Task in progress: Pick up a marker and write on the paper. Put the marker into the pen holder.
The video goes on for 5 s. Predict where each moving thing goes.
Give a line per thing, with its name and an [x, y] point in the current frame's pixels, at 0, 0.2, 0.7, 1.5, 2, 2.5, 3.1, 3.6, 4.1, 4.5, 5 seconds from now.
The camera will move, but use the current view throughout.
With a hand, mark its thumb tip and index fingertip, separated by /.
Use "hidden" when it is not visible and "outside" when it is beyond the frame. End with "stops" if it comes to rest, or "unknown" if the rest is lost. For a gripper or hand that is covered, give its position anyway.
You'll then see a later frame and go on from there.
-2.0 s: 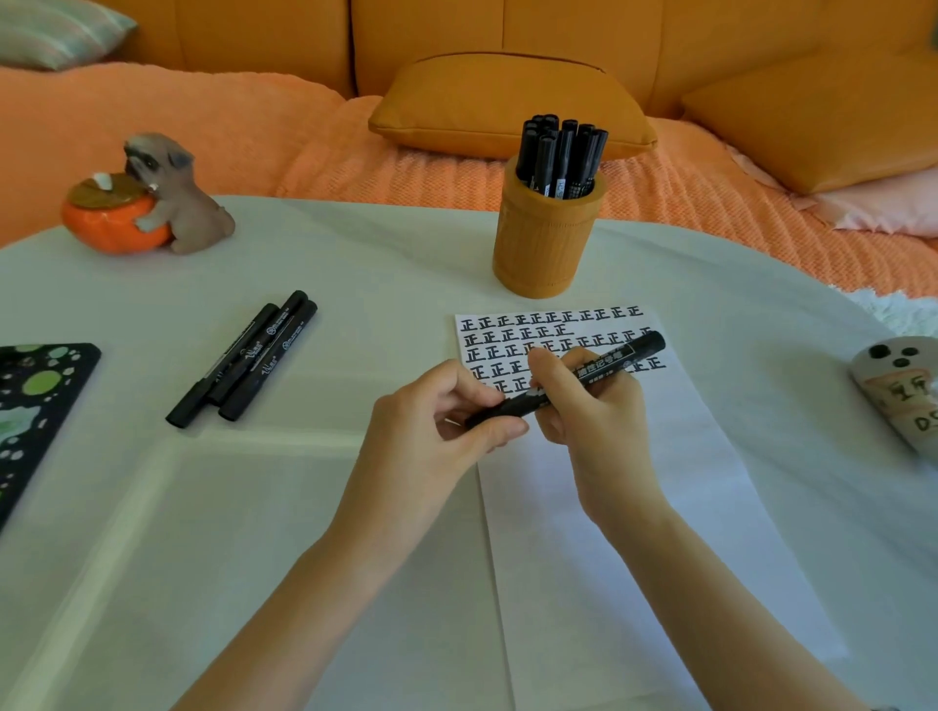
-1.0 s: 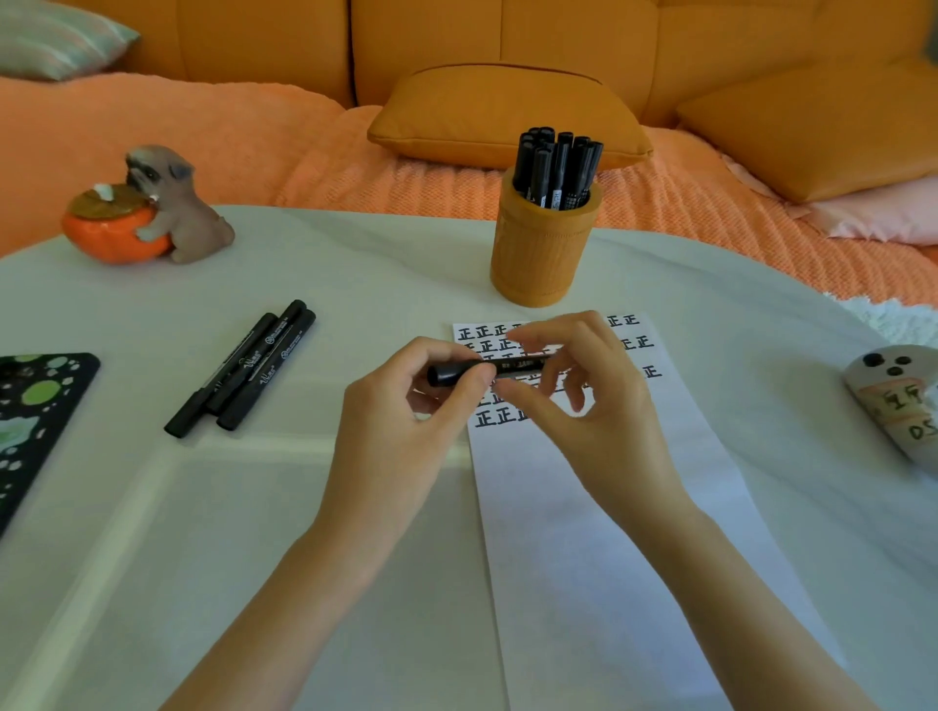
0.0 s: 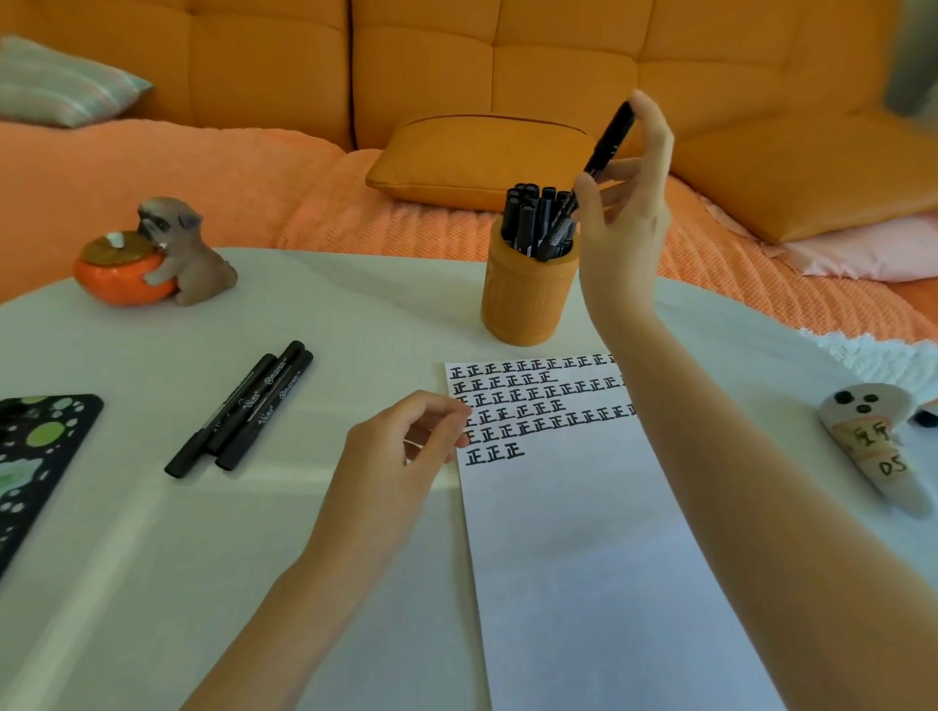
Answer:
black marker: [589, 176] [571, 190] [552, 231] hidden hidden hidden hidden hidden hidden hidden hidden
black marker: [265, 409] [265, 409] [265, 409] [265, 409] [274, 415] [335, 463] [470, 458] [490, 452] [497, 447] [571, 419] [605, 415]
left hand: [463, 411]/[477, 416] [458, 413]/[472, 414] [449, 412]/[467, 414] [304, 433]/[293, 398] [282, 432]/[263, 396] [346, 445]/[343, 430] [476, 461]/[492, 454] [480, 459]/[488, 484] [501, 444]/[507, 464] [472, 439]/[478, 445] [488, 515]/[485, 497]
right hand: [592, 175]/[643, 106] [571, 191]/[599, 125] [542, 239]/[545, 194] [525, 426]/[506, 403] [525, 430]/[504, 412] [511, 433]/[491, 419] [499, 411]/[487, 435] [491, 417]/[487, 447] [505, 405]/[507, 450] [565, 384]/[586, 412] [559, 391]/[582, 435]

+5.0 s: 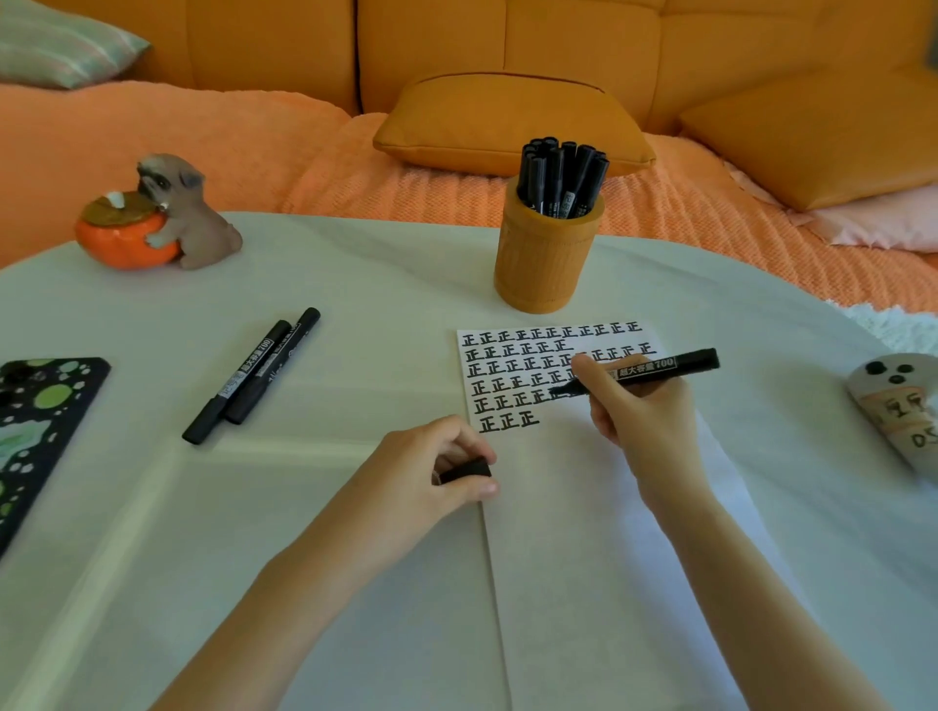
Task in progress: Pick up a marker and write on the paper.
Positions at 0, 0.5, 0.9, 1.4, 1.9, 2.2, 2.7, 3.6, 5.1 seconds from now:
black marker: [635, 374] [619, 385] [614, 385] [618, 386] [619, 386] [621, 385] [622, 385] [617, 387] [638, 381]
right hand: [578, 356]/[602, 402] [571, 372]/[582, 404] [566, 374]/[576, 405] [573, 371]/[588, 407] [574, 381]/[590, 410] [576, 386]/[587, 411] [577, 377]/[592, 407] [571, 384]/[586, 409] [587, 374]/[600, 398]

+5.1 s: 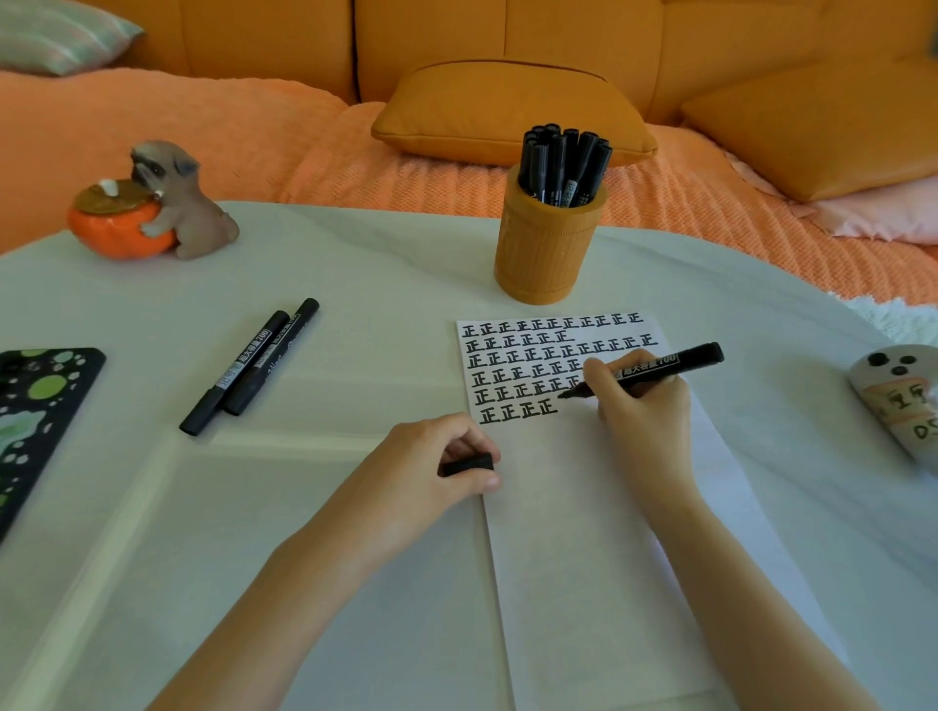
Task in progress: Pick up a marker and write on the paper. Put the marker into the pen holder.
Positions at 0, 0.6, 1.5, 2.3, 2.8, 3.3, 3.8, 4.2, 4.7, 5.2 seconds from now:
black marker: [640, 372] [606, 370] [563, 386] [521, 373] [628, 155] [583, 158] [582, 164] [587, 160] [582, 160] hidden
left hand: [503, 476]/[503, 461] [514, 423]/[491, 401] [534, 424]/[514, 419] [497, 352]/[490, 396] [460, 348]/[487, 390] [448, 349]/[475, 384] [421, 354]/[447, 377] [422, 357]/[451, 376] [424, 370]/[449, 380] [351, 367]/[357, 344]
right hand: [589, 365]/[602, 389] [570, 345]/[599, 383] [535, 369]/[563, 415] [502, 382]/[500, 362] [620, 151]/[647, 127] [588, 161]/[600, 97] [588, 170]/[592, 106] [587, 154]/[606, 128] [578, 168]/[588, 139] [550, 269]/[555, 230]

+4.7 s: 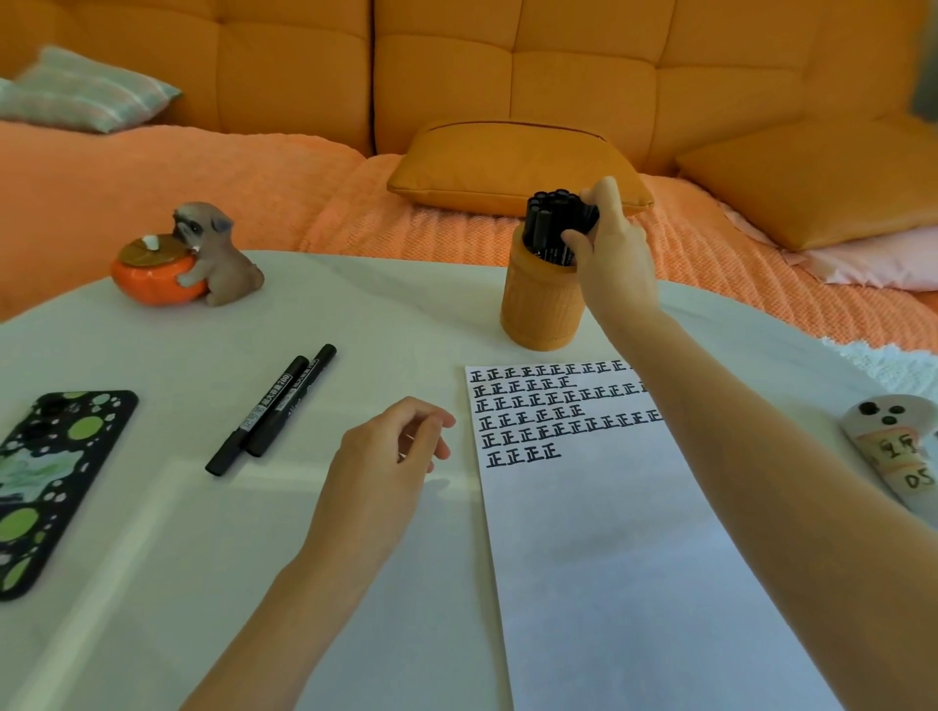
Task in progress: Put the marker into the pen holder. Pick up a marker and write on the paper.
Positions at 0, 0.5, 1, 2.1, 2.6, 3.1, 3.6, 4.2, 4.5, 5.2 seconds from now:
black marker: [258, 416] [258, 416] [281, 384] [435, 412] [519, 450] [551, 446] [652, 416] [638, 425] stops
left hand: [434, 417]/[458, 427] [366, 412]/[372, 391] [301, 427]/[282, 387] [400, 427]/[397, 412] [507, 459]/[502, 479] [534, 468]/[517, 454] [510, 511]/[517, 496] stops
right hand: [577, 231]/[585, 206] [552, 324]/[556, 288] [542, 437]/[532, 401] [512, 419]/[502, 421] [521, 413]/[521, 451] [534, 421]/[555, 437] [599, 389]/[603, 418] [594, 405]/[605, 438] stops

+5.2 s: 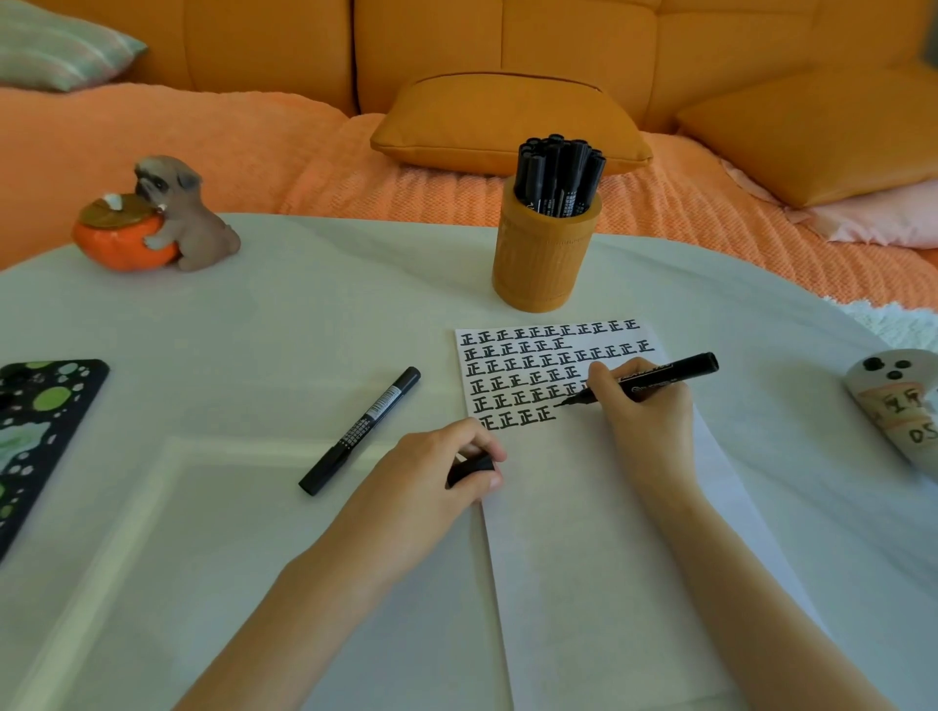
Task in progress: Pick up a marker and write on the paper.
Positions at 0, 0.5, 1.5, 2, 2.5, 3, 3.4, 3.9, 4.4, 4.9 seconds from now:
black marker: [639, 381] [636, 384] [634, 382] [631, 385] [633, 383] [641, 383] [644, 382] [641, 367] [601, 387] [560, 398]
left hand: [502, 474]/[507, 465] [502, 474]/[510, 464] [503, 473]/[509, 463] [502, 475]/[510, 463] [503, 475]/[509, 463] [501, 475]/[510, 464] [501, 475]/[509, 465] [509, 458]/[495, 425] [518, 446]/[504, 425] [525, 439]/[520, 420]
right hand: [595, 366]/[599, 399] [595, 380]/[607, 403] [591, 370]/[602, 401] [590, 378]/[599, 405] [591, 381]/[600, 408] [601, 382]/[618, 403] [605, 382]/[621, 404] [590, 340]/[605, 365] [565, 355]/[575, 388] [534, 372]/[555, 408]

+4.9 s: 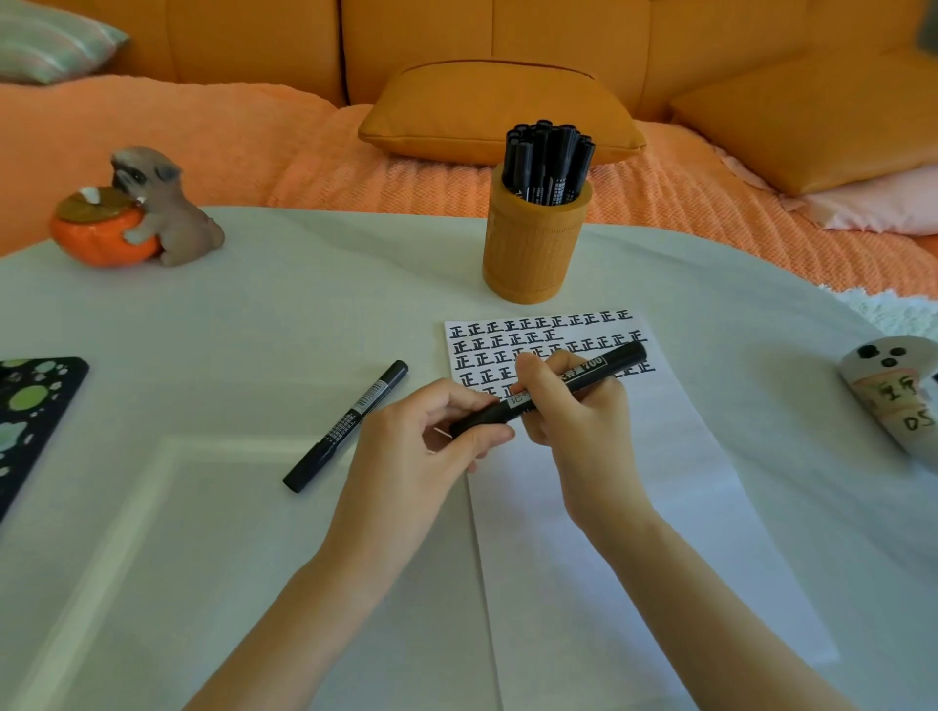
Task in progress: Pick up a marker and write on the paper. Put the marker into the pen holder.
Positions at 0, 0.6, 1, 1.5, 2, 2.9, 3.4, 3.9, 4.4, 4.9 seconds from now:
black marker: [548, 390] [526, 380] [505, 381] [576, 265] [606, 114] [565, 146] [575, 143] [638, 94] [653, 114] [613, 125]
black marker: [346, 425] [346, 425] [346, 425] [346, 425] [346, 425] [387, 400] [395, 395] hidden hidden hidden
left hand: [513, 432]/[507, 413] [498, 398]/[502, 390] [483, 379]/[478, 394] [448, 379]/[454, 387] [392, 400]/[386, 360] [376, 409]/[395, 378] [401, 391]/[400, 360] [536, 197]/[512, 122] [564, 183]/[566, 130] [564, 180]/[579, 116]
right hand: [523, 364]/[544, 400] [530, 325]/[522, 417] [481, 393]/[481, 367] [571, 258]/[601, 208] [604, 118]/[652, 34] [561, 133]/[575, 77] [576, 135]/[592, 75] [642, 87]/[683, 17] [663, 102]/[712, 33] [619, 120]/[633, 57]

